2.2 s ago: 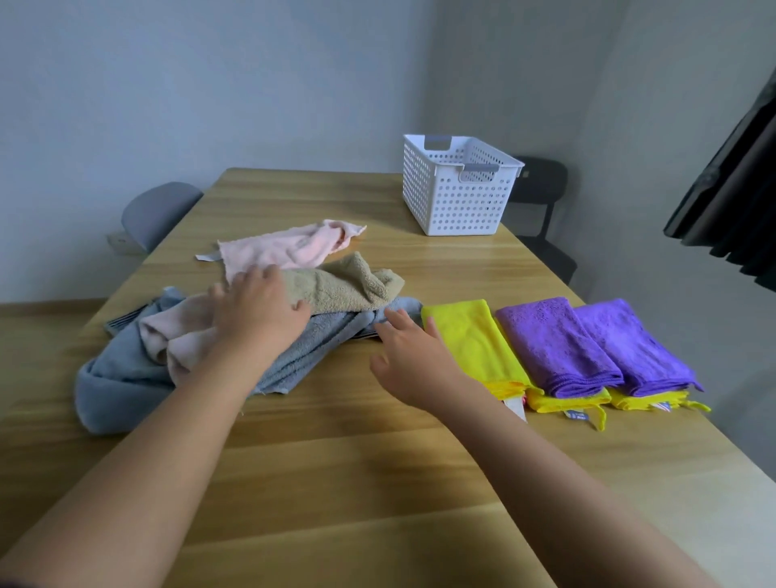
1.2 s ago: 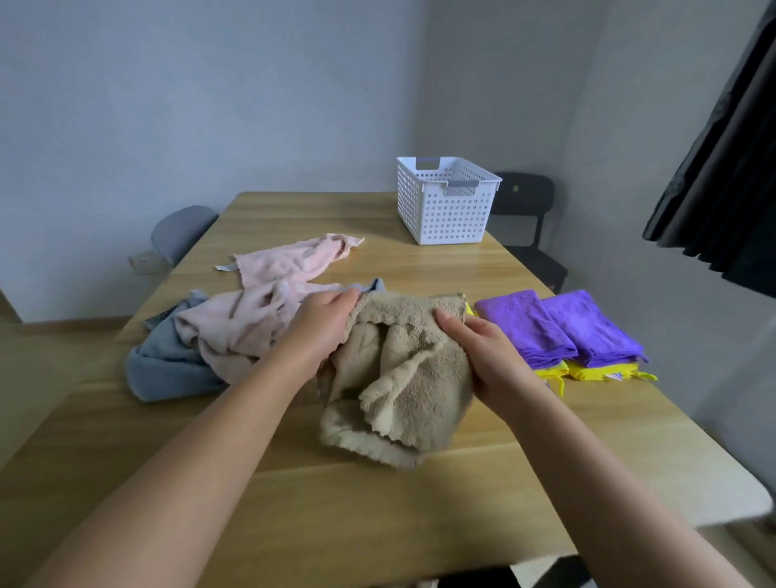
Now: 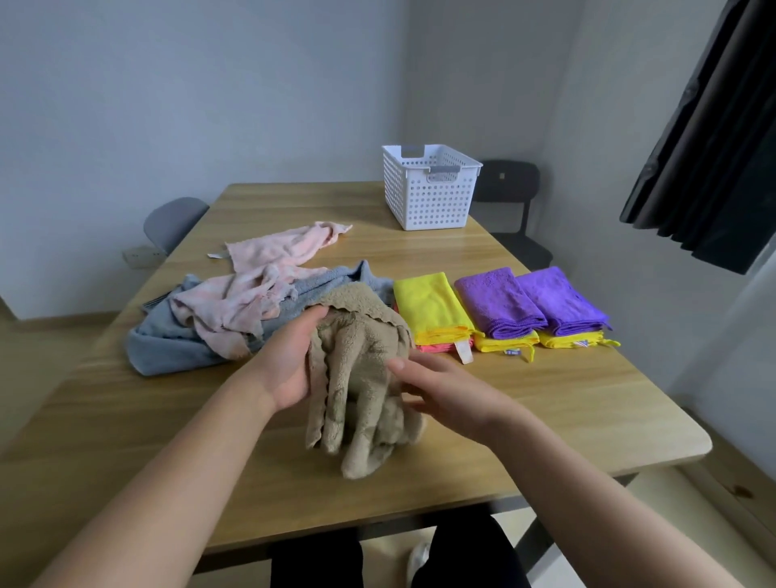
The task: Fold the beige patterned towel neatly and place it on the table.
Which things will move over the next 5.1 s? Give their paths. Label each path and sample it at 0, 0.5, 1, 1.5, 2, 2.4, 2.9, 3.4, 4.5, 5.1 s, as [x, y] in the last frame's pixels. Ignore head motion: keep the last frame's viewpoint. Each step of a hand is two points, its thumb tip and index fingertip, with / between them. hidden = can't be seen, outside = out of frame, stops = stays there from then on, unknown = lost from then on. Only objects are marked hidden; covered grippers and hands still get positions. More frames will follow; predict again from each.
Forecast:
beige floral patterned towel: [359, 373] [398, 386] [388, 416] [396, 404] [452, 432] [455, 451] [436, 368] [440, 365] [436, 373] [424, 361]
left hand: [331, 306]/[368, 321] [322, 344]/[336, 350] [310, 359]/[322, 359] [281, 352]/[299, 345] [305, 368]/[303, 345] [351, 452]/[317, 475] [299, 308]/[293, 331] [310, 317]/[314, 304] [314, 327]/[322, 313] [287, 270]/[298, 276]
right hand: [380, 368]/[367, 364] [514, 307]/[449, 332] [457, 404]/[450, 406] [511, 366]/[500, 373] [566, 318]/[538, 347] [540, 338]/[529, 359] [576, 320]/[566, 342] [562, 298]/[553, 320] [568, 329]/[565, 337] [589, 299]/[585, 315]

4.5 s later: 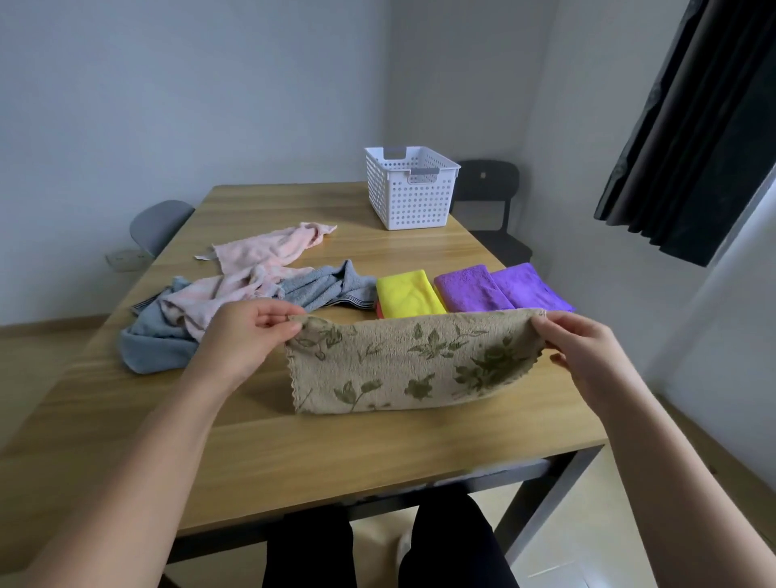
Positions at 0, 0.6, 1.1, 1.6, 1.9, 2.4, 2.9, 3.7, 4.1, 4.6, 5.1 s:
beige floral patterned towel: [412, 361] [399, 350] [407, 390] [401, 418] [400, 418] [400, 416] [394, 411] [386, 409] [387, 410] [393, 410] [392, 404]
left hand: [300, 323]/[307, 309] [274, 271]/[284, 276] [291, 389]/[296, 390] [318, 371]/[325, 355] [324, 369]/[324, 369] [327, 367]/[333, 355] [314, 359]/[315, 347] [304, 351]/[307, 342] [308, 352]/[312, 344] [325, 353]/[297, 332] [320, 398]/[333, 360]
right hand: [530, 319]/[527, 326] [543, 291]/[539, 305] [520, 411]/[528, 420] [491, 375]/[487, 368] [474, 379]/[478, 373] [483, 392]/[488, 384] [480, 384]/[486, 378] [478, 383]/[489, 380] [478, 384]/[474, 379] [467, 368]/[474, 345] [357, 465]/[364, 415]

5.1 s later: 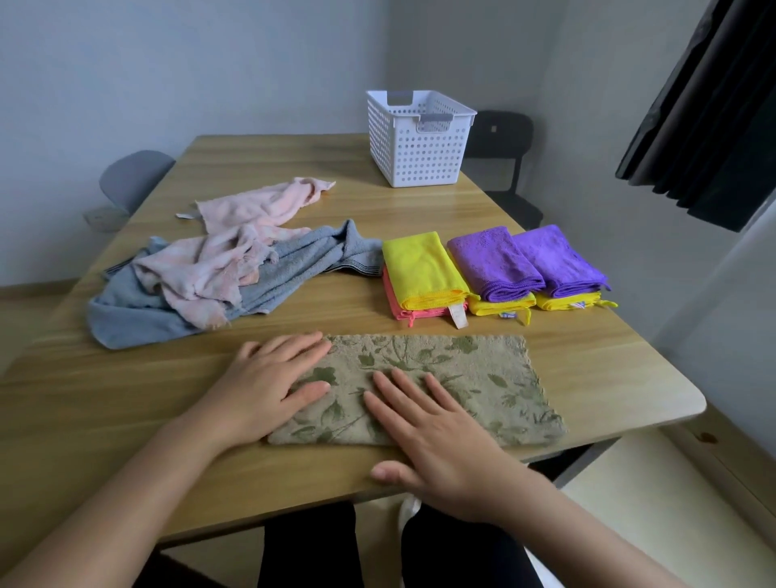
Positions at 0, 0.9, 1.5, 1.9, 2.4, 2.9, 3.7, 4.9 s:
beige floral patterned towel: [406, 388] [450, 393] [470, 384] [476, 387] [470, 393] [472, 391] [473, 418] [464, 387]
left hand: [323, 383]/[336, 335] [337, 447]/[361, 370] [446, 322]/[422, 340] [459, 325]/[437, 333] [465, 344]/[474, 321] [471, 380]/[460, 331] [448, 494]/[452, 416] [430, 367]/[413, 337]
right hand: [368, 460]/[372, 398] [418, 416]/[393, 440] [523, 352]/[521, 383] [535, 366]/[535, 375] [508, 368]/[525, 332] [481, 390]/[485, 337] [514, 457]/[496, 413] [501, 369]/[521, 334]

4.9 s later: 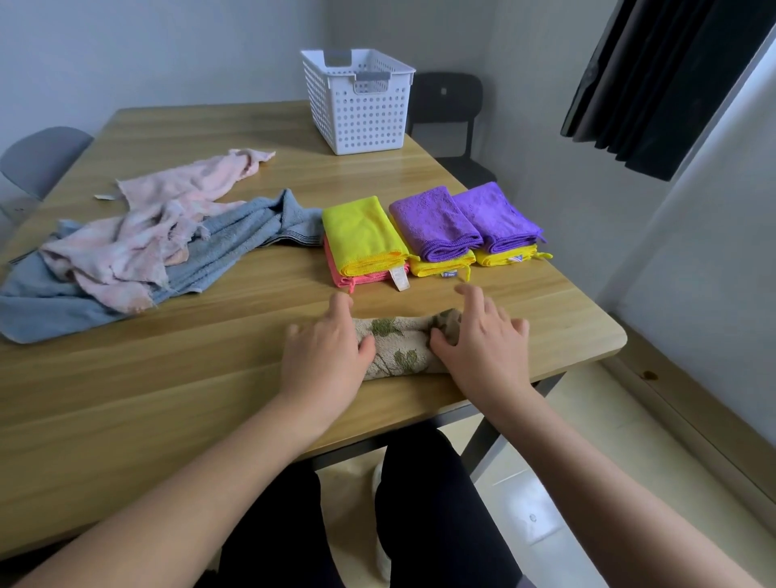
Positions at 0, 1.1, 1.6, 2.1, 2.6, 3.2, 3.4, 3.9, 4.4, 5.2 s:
beige floral patterned towel: [403, 346] [407, 351] [412, 375] [405, 337] [401, 349] [402, 351] [399, 320] [470, 219] [495, 218] [500, 209]
left hand: [367, 329]/[349, 301] [382, 356]/[390, 322] [329, 403]/[388, 390] [364, 312]/[364, 322] [361, 326]/[381, 318] [338, 320]/[385, 296] [346, 273]/[391, 236] [453, 182]/[449, 182] [478, 175]/[468, 169] [435, 170]/[442, 163]
right hand: [439, 325]/[457, 290] [431, 350]/[417, 320] [457, 417]/[425, 365] [449, 319]/[449, 321] [438, 333]/[416, 308] [400, 348]/[406, 335] [394, 333]/[389, 303] [479, 202]/[466, 211] [508, 196]/[523, 187] [492, 183]/[495, 155]

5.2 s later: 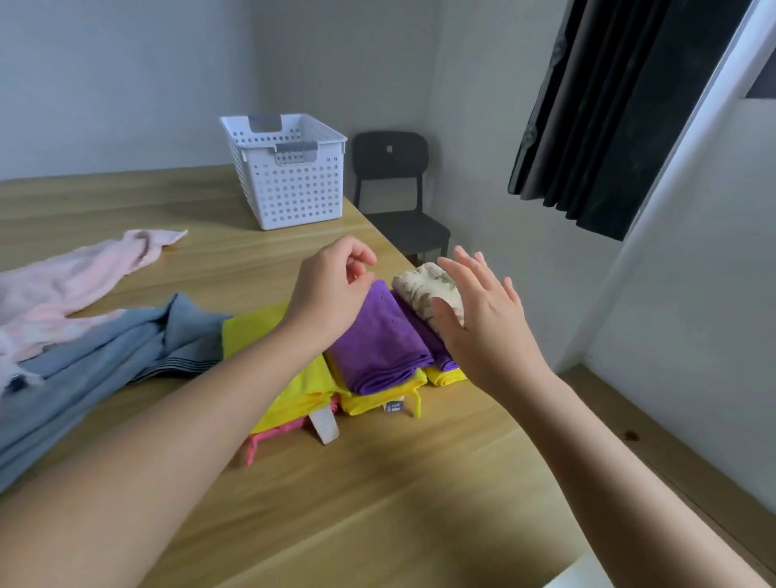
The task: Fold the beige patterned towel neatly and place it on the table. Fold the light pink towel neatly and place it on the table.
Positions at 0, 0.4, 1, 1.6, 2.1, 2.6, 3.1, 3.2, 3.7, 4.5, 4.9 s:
light pink towel: [75, 274] [75, 274] [101, 272] [128, 261] [173, 197] [230, 389] [258, 435] [260, 434] [250, 417] [246, 359] [272, 429]
left hand: [363, 272]/[371, 265] [165, 365]/[171, 359] [4, 295]/outside [25, 235]/[21, 233] outside [15, 432]/[74, 448] [105, 501]/[135, 466] [99, 508]/[84, 496] [107, 483]/[105, 438] outside [24, 455]/[51, 461]
right hand: [435, 294]/[437, 254] [234, 357]/[239, 311] [91, 316]/[103, 303] [139, 266]/[142, 266] [120, 147]/[115, 161] [222, 369]/[224, 388] [249, 387]/[249, 373] [243, 391]/[253, 396] [295, 383]/[290, 365] [374, 293]/[372, 253] [385, 431]/[345, 384]

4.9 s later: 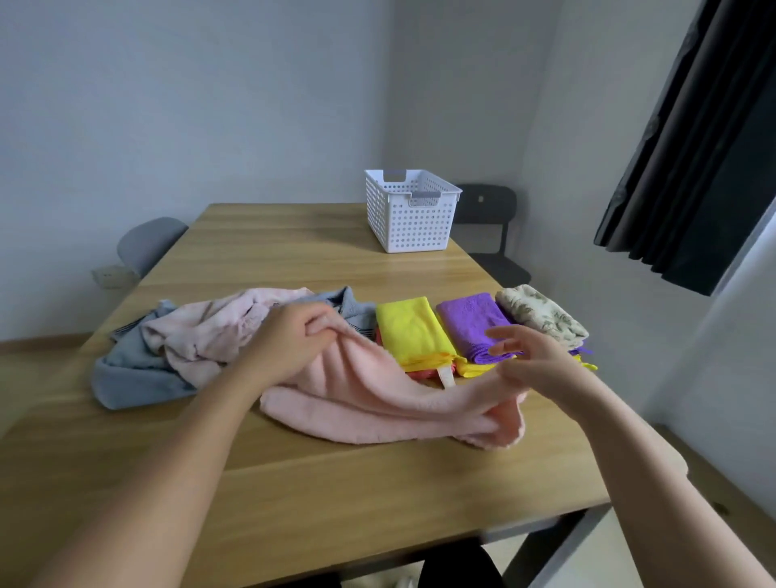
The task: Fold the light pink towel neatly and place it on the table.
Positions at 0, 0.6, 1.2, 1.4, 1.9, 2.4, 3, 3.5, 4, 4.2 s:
light pink towel: [388, 394] [394, 418] [409, 374] [402, 350] [399, 336] [422, 372] [415, 374] [417, 378] [443, 346] [453, 320]
left hand: [331, 333]/[352, 334] [338, 369]/[364, 378] [314, 305]/[263, 298] [278, 246]/[275, 249] [271, 220]/[269, 229] [424, 251]/[425, 259] [425, 276]/[432, 277] [444, 276]/[423, 286] [403, 291]/[400, 273] [384, 266]/[380, 261]
right hand: [503, 369]/[481, 336] [446, 400]/[400, 386] [505, 297]/[518, 293] [528, 288]/[538, 297] [536, 242]/[523, 260] [444, 247]/[446, 271] [447, 266]/[421, 275] [451, 269]/[428, 285] [495, 210]/[481, 229] [509, 176]/[496, 195]

